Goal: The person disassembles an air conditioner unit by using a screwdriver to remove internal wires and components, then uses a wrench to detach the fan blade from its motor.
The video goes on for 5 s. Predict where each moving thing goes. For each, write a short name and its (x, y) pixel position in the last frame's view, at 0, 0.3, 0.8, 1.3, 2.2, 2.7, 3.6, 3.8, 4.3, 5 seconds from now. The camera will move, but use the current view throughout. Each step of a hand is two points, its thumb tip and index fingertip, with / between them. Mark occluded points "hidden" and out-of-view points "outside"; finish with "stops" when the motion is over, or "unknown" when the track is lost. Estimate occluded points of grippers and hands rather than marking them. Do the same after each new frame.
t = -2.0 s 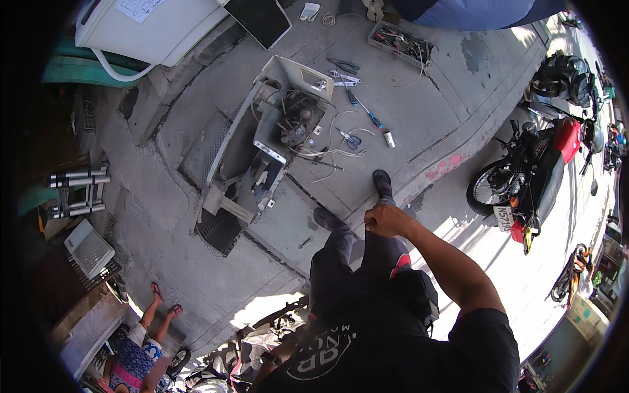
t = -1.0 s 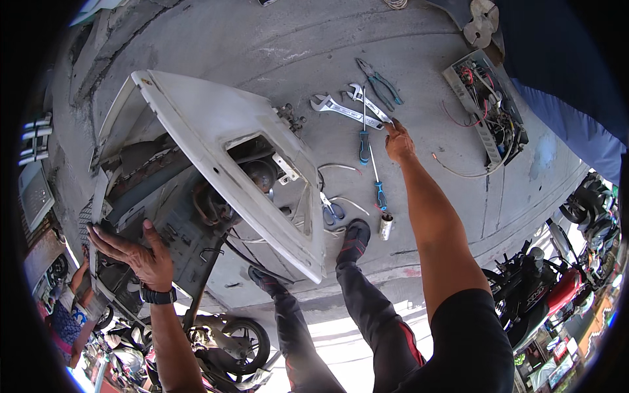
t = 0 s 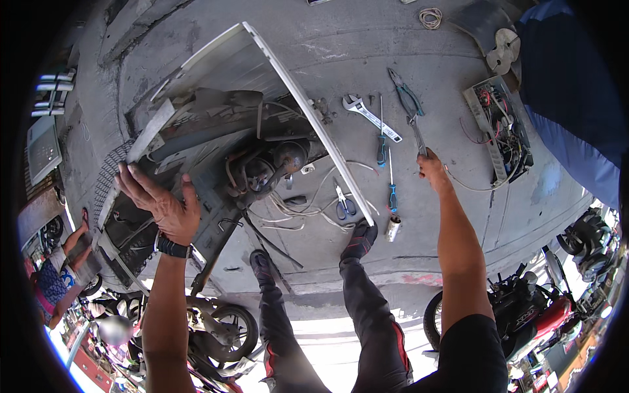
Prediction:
small silver adjustable wrench: (419, 138) (409, 284) (227, 338) (200, 269) (192, 263) (187, 269) (183, 263) (185, 262) (183, 262) (179, 265)
grey three-blade fan: (155, 265) (155, 265) (155, 265) (171, 271) (165, 275) (148, 267) (163, 273) (162, 275) (159, 278) (162, 270)
left hand: (185, 174)/(132, 164) (187, 189)/(140, 160) (197, 308)/(197, 301) (175, 256)/(168, 243) (170, 256)/(168, 246) (178, 263)/(176, 255) (164, 266)/(167, 244) (163, 267)/(168, 247) (163, 268)/(169, 251) (162, 268)/(168, 244)
right hand: (419, 160)/(419, 159) (416, 270)/(414, 258) (223, 307)/(226, 305) (198, 262)/(200, 265) (191, 245)/(189, 248) (187, 245)/(191, 251) (186, 242)/(192, 243) (186, 242)/(192, 242) (186, 242)/(193, 243) (186, 248)/(186, 247)

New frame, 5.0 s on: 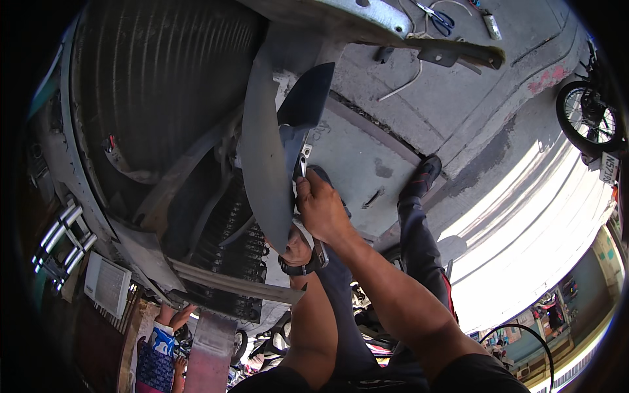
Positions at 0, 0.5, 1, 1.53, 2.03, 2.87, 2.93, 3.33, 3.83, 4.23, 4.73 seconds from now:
small silver adjustable wrench: (310, 211) (304, 202) (301, 176) (300, 171) (296, 172) (293, 173) (294, 172) (301, 179) (297, 177) (302, 173) (296, 182)
left hand: (286, 237)/(272, 200) (287, 237)/(279, 205) (286, 221)/(281, 192) (271, 209)/(262, 200) (270, 209)/(266, 194) (295, 192)/(281, 181) (296, 193)/(282, 182) (304, 202)/(281, 179) (303, 194)/(280, 180) (311, 183)/(281, 173) (278, 188)/(270, 181)
right hand: (304, 176)/(303, 182) (301, 174)/(298, 173) (297, 180)/(308, 153) (300, 182)/(309, 179) (292, 180)/(302, 179) (292, 186)/(303, 162) (293, 185)/(304, 161) (303, 193)/(308, 170) (301, 190)/(301, 171) (300, 194)/(296, 178) (299, 190)/(296, 178)

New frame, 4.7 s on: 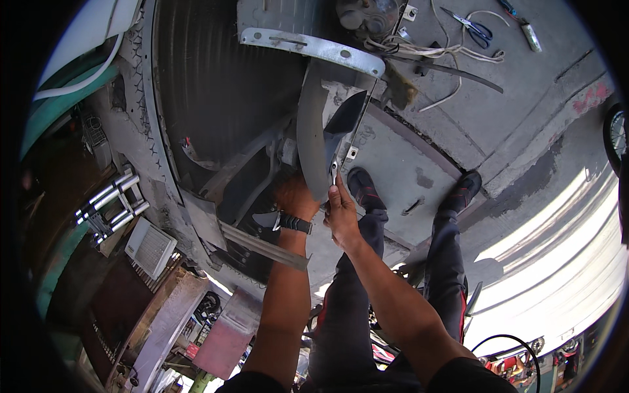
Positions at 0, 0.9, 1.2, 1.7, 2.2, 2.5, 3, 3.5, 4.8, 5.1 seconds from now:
small silver adjustable wrench: (333, 179) (360, 171) (357, 153) (354, 136) (338, 191) (346, 189) (354, 153) (349, 194) (362, 193) (363, 195)
grey three-blade fan: (322, 142) (316, 157) (315, 161) (308, 169) (307, 168) (309, 171) (306, 170) (309, 171) (307, 163) (308, 161)
left hand: (316, 182)/(311, 175) (326, 173)/(316, 165) (328, 164)/(319, 156) (324, 166)/(315, 158) (323, 170)/(314, 163) (324, 168)/(315, 160) (320, 167)/(312, 160) (322, 166)/(314, 159) (318, 198)/(305, 185) (314, 197)/(311, 182)
right hand: (334, 186)/(335, 175) (354, 162)/(343, 153) (366, 147)/(356, 147) (369, 115)/(368, 114) (339, 193)/(343, 191) (343, 206)/(348, 191) (368, 142)/(368, 143) (353, 216)/(358, 207) (339, 165)/(342, 159) (334, 155)/(335, 153)

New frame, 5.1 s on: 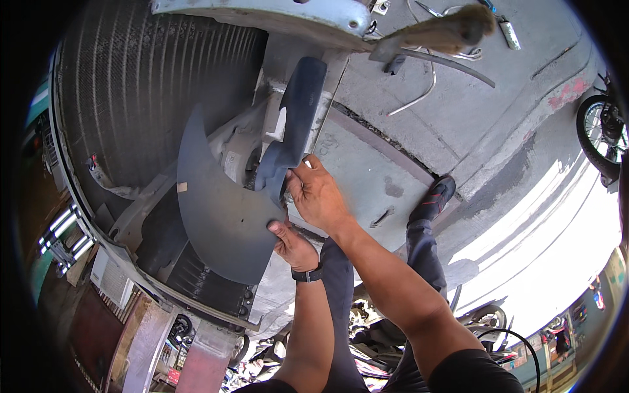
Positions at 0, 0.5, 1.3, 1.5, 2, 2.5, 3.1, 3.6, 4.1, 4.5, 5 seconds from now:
small silver adjustable wrench: (328, 218) (331, 220) (338, 214) (406, 180) (430, 139) (238, 174) (399, 271) (592, 256) (575, 264) (616, 233) (622, 231)
grey three-blade fan: (260, 182) (264, 182) (265, 179) (266, 187) (275, 172) (320, 139) (393, 202) (508, 241) hidden hidden hidden
left hand: (270, 226)/(265, 205) (274, 226)/(271, 202) (271, 224)/(275, 199) (280, 217)/(282, 192) (271, 204)/(298, 170) (304, 195)/(312, 173) (389, 216)/(386, 209) (502, 250)/(485, 226) unknown
right hand: (291, 174)/(291, 170) (289, 180)/(295, 180) (305, 170)/(312, 171) (389, 122)/(399, 134) (456, 132)/(440, 113) (296, 174)/(266, 170) (513, 229)/(503, 221) (588, 249)/(592, 240) (573, 262)/(574, 253) (608, 247)/(605, 241) (617, 243)/(615, 237)

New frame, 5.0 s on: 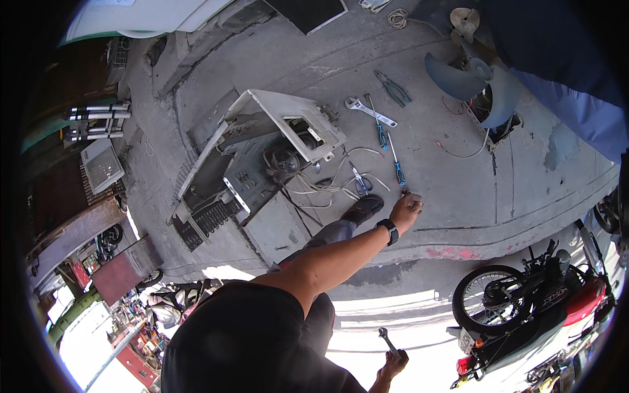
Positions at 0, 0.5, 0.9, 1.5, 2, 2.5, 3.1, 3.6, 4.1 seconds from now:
small silver adjustable wrench: (389, 343) (387, 323) (345, 285) (321, 202) stops
long screwdriver with blue and black handle: (397, 164) (397, 164) (397, 164) (397, 164) (397, 164) (397, 164) (397, 165) (409, 157) (292, 234)
left hand: (421, 201)/(422, 198) (274, 246)/(277, 242) (257, 253)/(258, 250) (301, 286)/(302, 283) (242, 328)/(241, 325) (234, 314)/(236, 311) (200, 237)/(198, 232) (202, 232)/(200, 230) (194, 235)/(192, 230)
right hand: (399, 354)/(402, 351) (410, 327)/(414, 322) (366, 289)/(368, 286) (346, 238)/(354, 234) (305, 361)/(307, 355) (295, 360)/(296, 353) (400, 185)/(410, 178) (406, 167)/(411, 165) (291, 248)/(295, 228)

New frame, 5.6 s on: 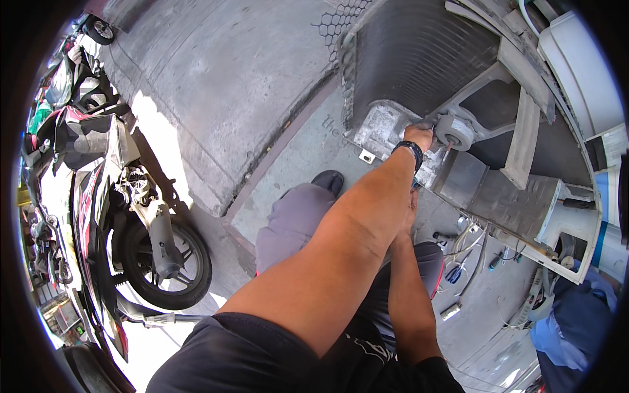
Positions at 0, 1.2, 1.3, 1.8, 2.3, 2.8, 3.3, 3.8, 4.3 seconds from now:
long screwdriver with blue and black handle: (416, 183) (413, 173) (410, 172) (411, 174) (412, 177) (410, 176) (412, 173) (406, 178) (401, 185)
left hand: (433, 129)/(432, 124) (419, 121)/(422, 109) (420, 121)/(422, 107) (415, 123)/(411, 121) (421, 127)/(420, 128) (418, 121)/(417, 122) (420, 123)/(420, 122) stops
right hand: (408, 186)/(402, 185) (416, 182)/(394, 186) (414, 180)/(393, 186) (412, 182)/(398, 178) (395, 185)/(392, 182) (391, 180)/(395, 180) (390, 174)/(389, 176) (393, 183)/(393, 184) (394, 187)/(392, 186)

